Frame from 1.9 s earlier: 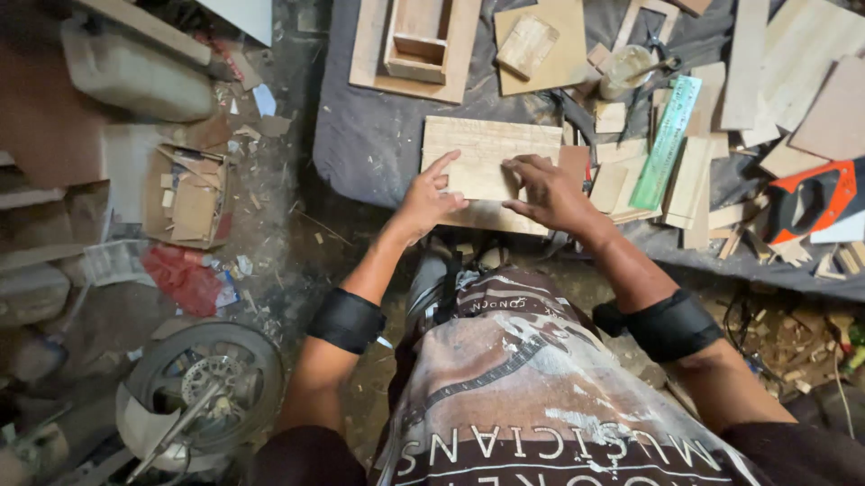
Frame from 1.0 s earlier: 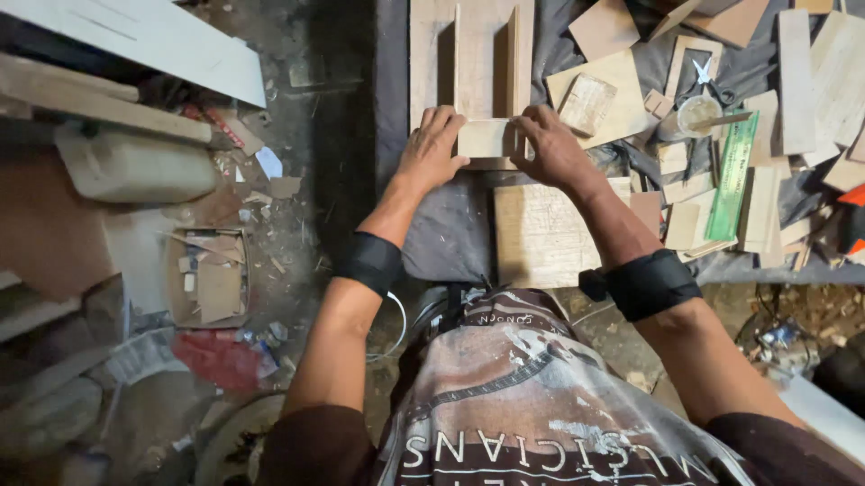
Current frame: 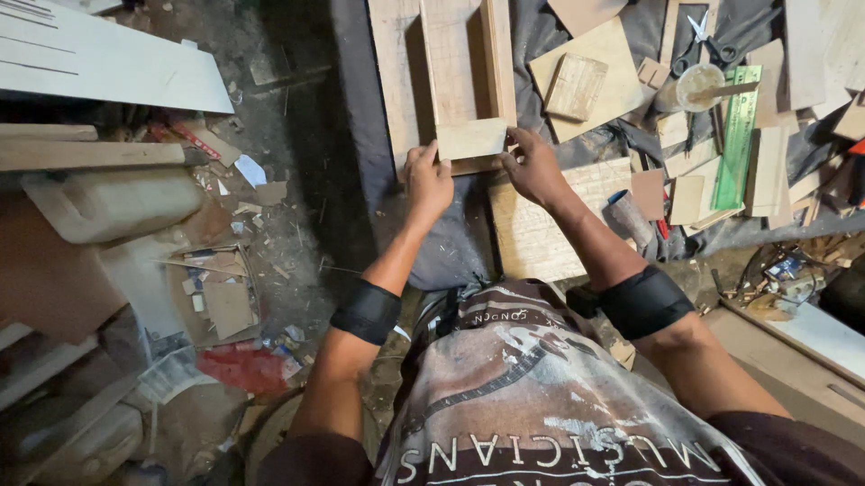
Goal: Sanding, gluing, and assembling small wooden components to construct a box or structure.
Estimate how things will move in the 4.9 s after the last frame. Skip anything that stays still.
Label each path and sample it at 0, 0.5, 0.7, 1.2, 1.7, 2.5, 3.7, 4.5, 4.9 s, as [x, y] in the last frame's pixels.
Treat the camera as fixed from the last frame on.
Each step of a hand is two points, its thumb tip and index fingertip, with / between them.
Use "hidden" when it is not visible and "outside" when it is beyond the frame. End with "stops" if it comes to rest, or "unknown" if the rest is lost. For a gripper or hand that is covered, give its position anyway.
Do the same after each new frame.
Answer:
small rectangular plywood panel: [472, 139] [473, 138] [486, 153] [563, 198] [606, 226] [625, 221] [664, 148] [580, 181] [494, 230]
wooden glue spreader stick: [724, 90] [724, 90] [724, 90] [724, 90] [724, 90] [724, 90] [726, 85] [790, 112] [599, 193]
left hand: [446, 162]/[434, 142] [447, 167]/[434, 144] [455, 166]/[444, 155] [528, 239]/[536, 234] [582, 265]/[590, 266] [598, 249]/[605, 240] [676, 159]/[681, 94] [581, 153]/[587, 136] [491, 219]/[491, 205]
right hand: [501, 155]/[506, 129] [511, 154]/[512, 128] [518, 158]/[526, 158] [598, 183]/[584, 155] [631, 185]/[613, 173] [634, 180]/[633, 191] [726, 83]/[722, 81] [815, 139]/[821, 126] [625, 206]/[614, 197]

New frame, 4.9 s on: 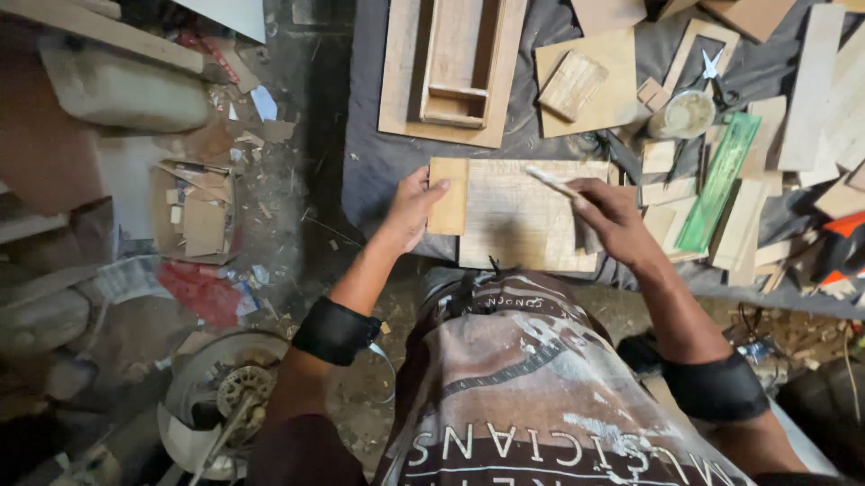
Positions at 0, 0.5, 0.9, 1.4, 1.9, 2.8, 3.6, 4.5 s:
small rectangular plywood panel: [447, 196] [428, 193] [426, 182] [435, 172] [439, 170] [438, 171] [430, 168] [444, 205]
wooden glue spreader stick: [557, 185] [476, 190] [460, 212] [494, 214] [516, 193] [504, 212] [500, 201] [491, 194]
left hand: [447, 182]/[453, 171] [425, 179]/[437, 171] [423, 166]/[434, 156] [427, 160]/[433, 149] [428, 161]/[429, 152] [423, 170]/[418, 163] [414, 171]/[413, 161] [441, 216]/[444, 201]
right hand: [576, 204]/[569, 193] [498, 205]/[494, 190] [481, 228]/[477, 212] [512, 228]/[511, 218] [536, 204]/[532, 205] [522, 219]/[520, 224] [499, 222]/[507, 212] [493, 199]/[506, 211]

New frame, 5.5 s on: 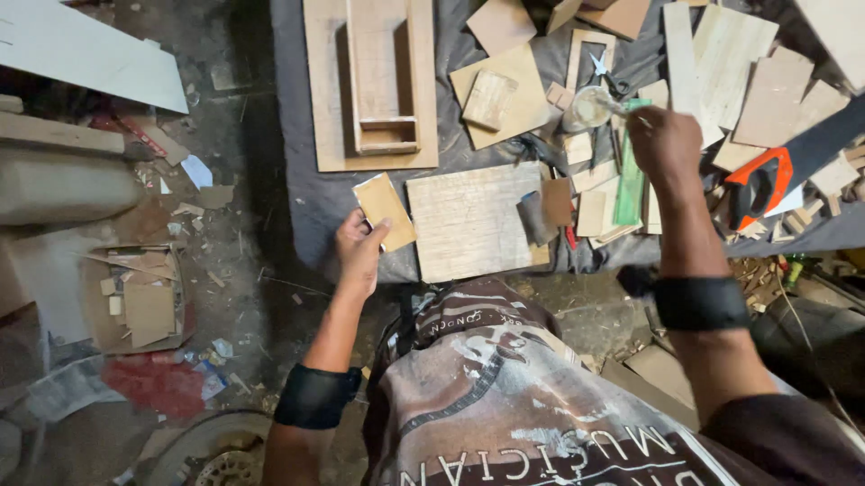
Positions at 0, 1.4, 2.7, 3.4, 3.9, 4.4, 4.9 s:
small rectangular plywood panel: [385, 212] [427, 209] [403, 192] [394, 193] [398, 195] [431, 187] [444, 189]
wooden glue spreader stick: [615, 107] [466, 201] [449, 220] [460, 231] [459, 223] [538, 172] [514, 182]
left hand: [388, 222]/[384, 210] [420, 213]/[425, 205] [403, 203]/[402, 194] [391, 200]/[390, 189] [397, 202]/[395, 193] [430, 194]/[429, 189] [442, 196]/[440, 190]
right hand: [630, 121]/[633, 114] [490, 215]/[480, 196] [470, 230]/[473, 238] [478, 246]/[469, 229] [486, 237]/[480, 234] [567, 189]/[565, 179] [537, 190]/[540, 186]

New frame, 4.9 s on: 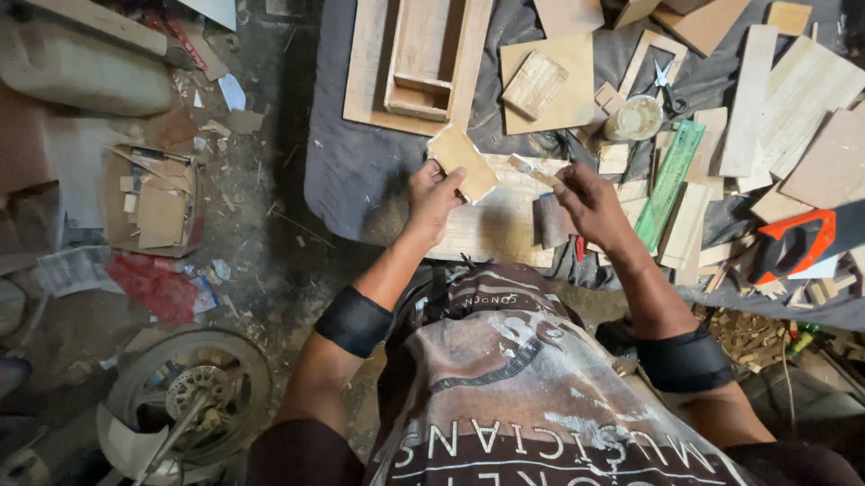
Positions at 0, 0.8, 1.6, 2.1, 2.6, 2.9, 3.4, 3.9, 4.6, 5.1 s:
small rectangular plywood panel: [462, 163] [473, 187] [455, 195] [457, 189] [449, 179] [433, 189] [431, 195] [424, 185] [407, 160] [408, 97]
wooden glue spreader stick: [535, 173] [510, 166] [507, 200] [479, 186] [469, 165] [466, 189] [451, 191] [665, 128] [653, 128] [653, 128]
left hand: [459, 169]/[459, 163] [464, 196]/[471, 185] [448, 199]/[454, 189] [449, 193]/[448, 188] [445, 192]/[443, 186] [443, 193]/[430, 170] [434, 197]/[409, 170] [416, 184]/[406, 169] [392, 162]/[396, 155] [372, 110]/[370, 97]
right hand: [557, 187]/[561, 184] [528, 178]/[530, 175] [527, 207]/[528, 205] [498, 202]/[497, 191] [492, 181]/[497, 177] [485, 200]/[491, 200] [466, 198]/[476, 197] [684, 138]/[685, 133] [423, 186]/[416, 149] [419, 130]/[415, 98]

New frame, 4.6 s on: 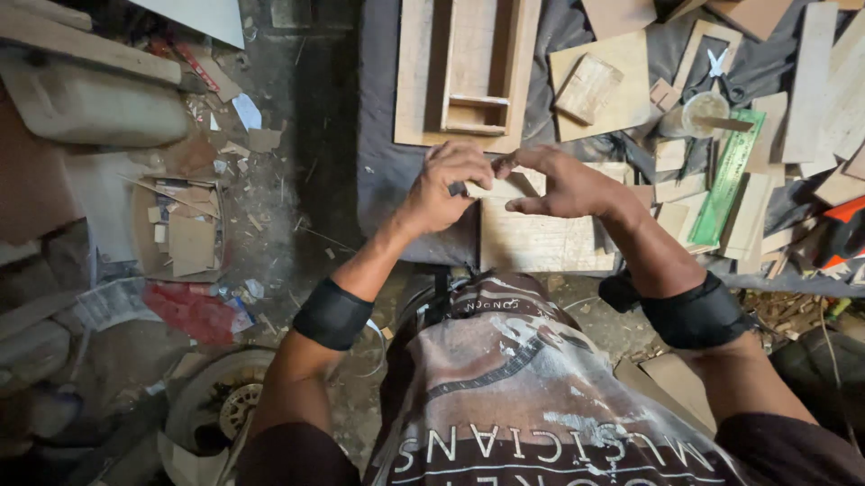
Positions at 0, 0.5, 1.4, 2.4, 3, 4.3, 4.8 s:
small rectangular plywood panel: [492, 189] [477, 120] [473, 114] [581, 98] [574, 116] [485, 111] [477, 113]
left hand: [476, 191]/[483, 186] [433, 133]/[430, 121] [443, 132]/[439, 119] [507, 145]/[506, 127] [503, 138]/[502, 137] [441, 133]/[438, 115] [442, 132]/[441, 116]
right hand: [511, 213]/[500, 177] [488, 152]/[485, 121] [478, 140]/[479, 107] [578, 129]/[596, 100] [572, 147]/[590, 115] [495, 135]/[492, 98] [487, 136]/[483, 100]

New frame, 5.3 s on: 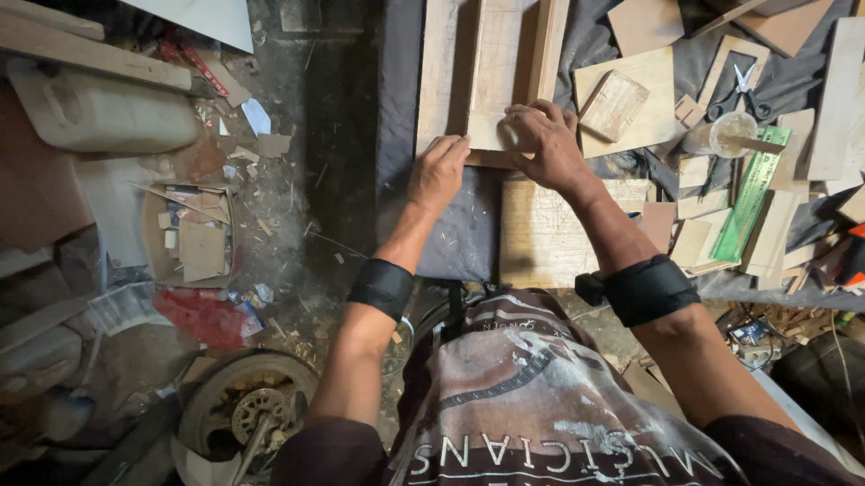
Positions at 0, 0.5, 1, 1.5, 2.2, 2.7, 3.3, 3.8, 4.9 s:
left hand: [465, 150]/[468, 138] [470, 154]/[470, 136] [472, 150]/[473, 141] [467, 140]/[460, 131] [470, 140]/[465, 133] [477, 125]/[464, 114] [475, 126]/[463, 113] [476, 130]/[455, 95] [485, 151]/[508, 97]
right hand: [511, 154]/[506, 121] [538, 161]/[549, 102] [536, 157]/[544, 108] [533, 151]/[538, 139] [531, 144]/[538, 140] [552, 93]/[555, 91] [536, 124]/[537, 125] [539, 124]/[539, 127] [525, 157]/[525, 95]

